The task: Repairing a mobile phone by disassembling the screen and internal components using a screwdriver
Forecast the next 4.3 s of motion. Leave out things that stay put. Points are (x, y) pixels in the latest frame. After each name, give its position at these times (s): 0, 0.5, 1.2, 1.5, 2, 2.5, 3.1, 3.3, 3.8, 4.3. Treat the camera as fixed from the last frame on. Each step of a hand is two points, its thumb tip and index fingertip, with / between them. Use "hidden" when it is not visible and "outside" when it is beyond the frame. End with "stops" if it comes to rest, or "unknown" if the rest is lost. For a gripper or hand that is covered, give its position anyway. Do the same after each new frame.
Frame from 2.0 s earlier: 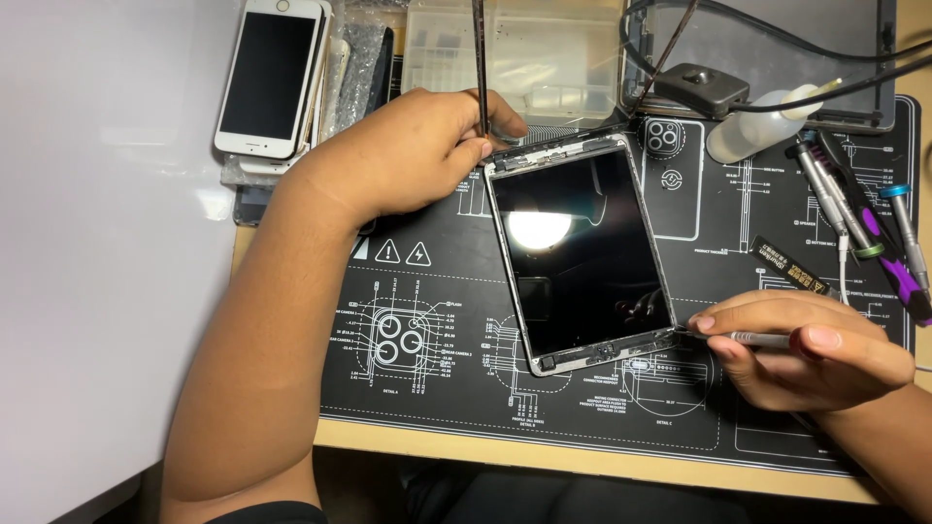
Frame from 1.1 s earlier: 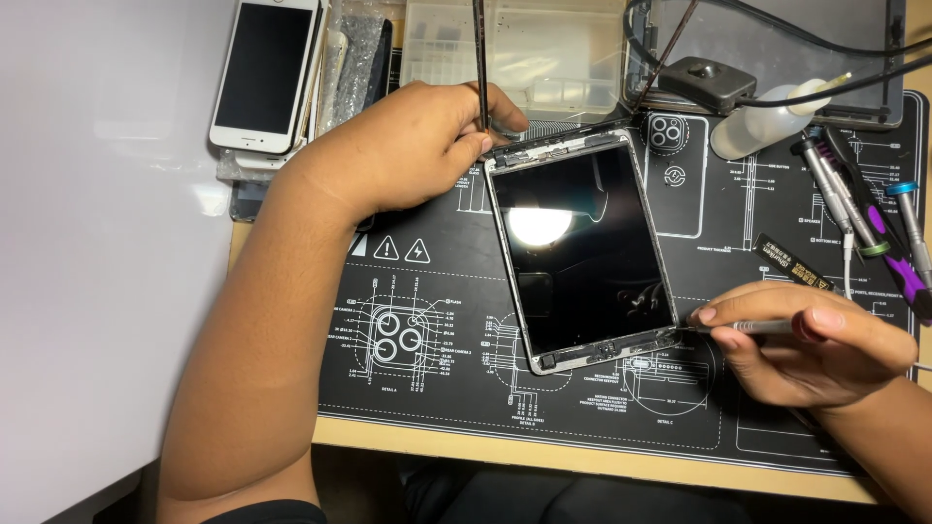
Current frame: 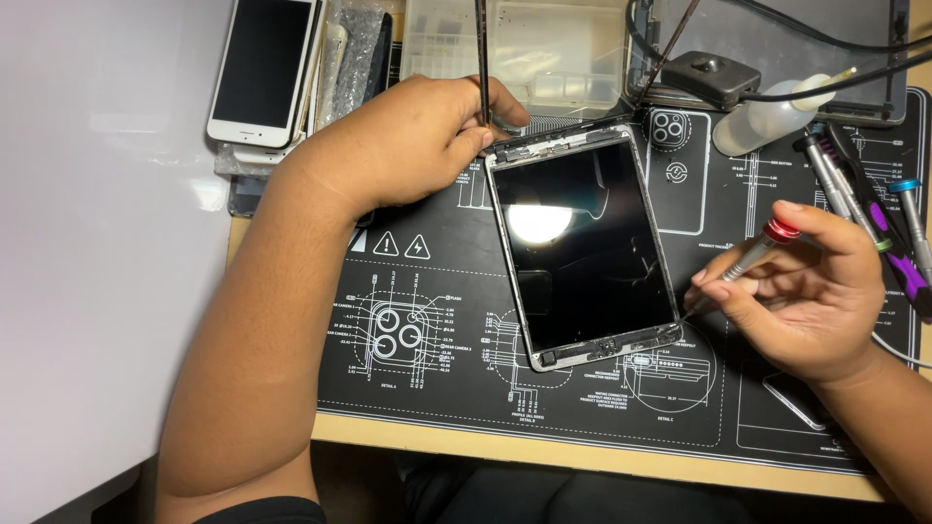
red-capped precision screwdriver: (743, 263) (729, 255) (719, 257) (736, 297) (756, 324) (750, 286) (750, 289) (750, 308) (735, 358) (730, 349)
right hand: (718, 290)/(779, 217) (717, 285)/(760, 199) (716, 290)/(745, 199) (719, 322)/(776, 250) (729, 334)/(783, 297) (733, 312)/(805, 210) (734, 312)/(802, 227) (721, 331)/(790, 274) (733, 370)/(705, 337) (706, 360)/(729, 347)

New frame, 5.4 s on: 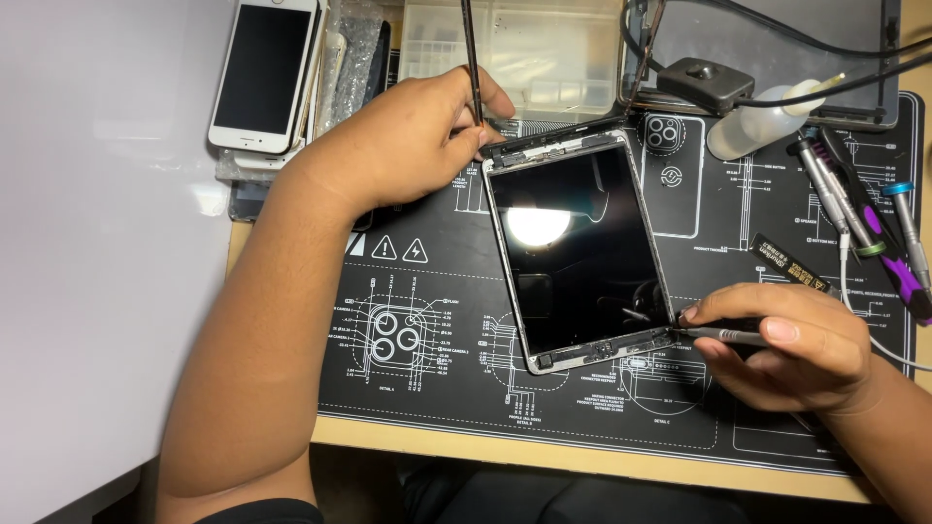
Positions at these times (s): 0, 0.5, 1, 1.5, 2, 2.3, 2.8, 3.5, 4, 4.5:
red-capped precision screwdriver: (734, 336) (734, 337) (734, 335) (735, 336) (719, 354) (711, 356) (703, 355) (701, 351) (707, 358) (723, 349)
left hand: (478, 129)/(504, 118) (467, 139)/(507, 102) (455, 137)/(463, 104) (448, 136)/(464, 112) (473, 156)/(471, 142) (479, 130)/(486, 145) (486, 124)/(461, 147) (433, 144)/(437, 163) (614, 397)/(658, 305) (631, 361)/(646, 304)
right hand: (701, 341)/(769, 329) (692, 343)/(770, 326) (693, 340)/(770, 319) (691, 342)/(765, 322) (666, 358)/(747, 352) (710, 363)/(683, 329) (708, 363)/(679, 333) (669, 362)/(681, 329) (703, 371)/(699, 335) (713, 370)/(732, 355)

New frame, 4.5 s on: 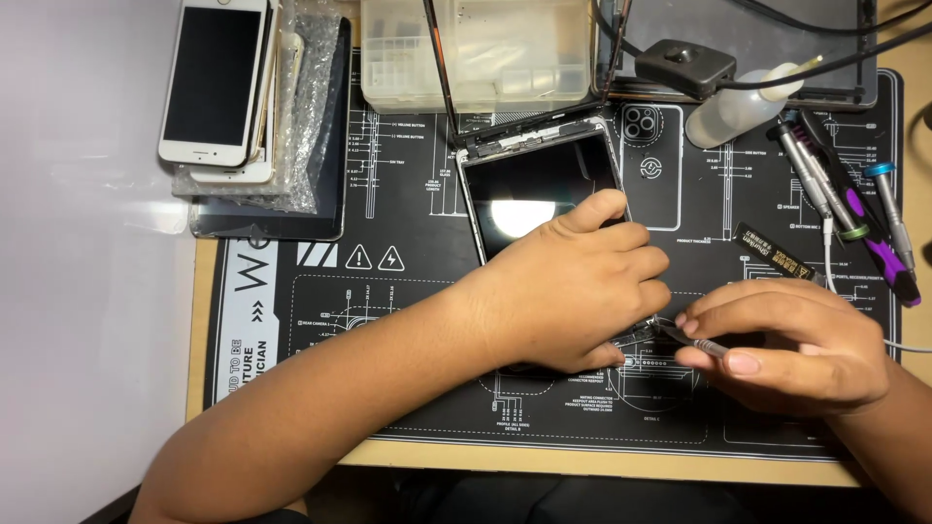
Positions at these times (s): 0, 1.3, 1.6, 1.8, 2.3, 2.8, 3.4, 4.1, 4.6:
left hand: (617, 360)/(628, 302) (613, 356)/(645, 304) (662, 331)/(654, 321) (676, 326)/(668, 334) (674, 319)/(657, 332) (664, 300)/(636, 326) (663, 319)/(645, 316) (645, 329)/(640, 315) (646, 350)/(639, 299)
right hand: (699, 368)/(716, 353) (696, 353)/(732, 349) (702, 360)/(740, 355) (700, 355)/(737, 358) (698, 353)/(736, 357) (685, 367)/(736, 354) (714, 374)/(702, 344) (697, 356)/(727, 358) (701, 364)/(728, 353)

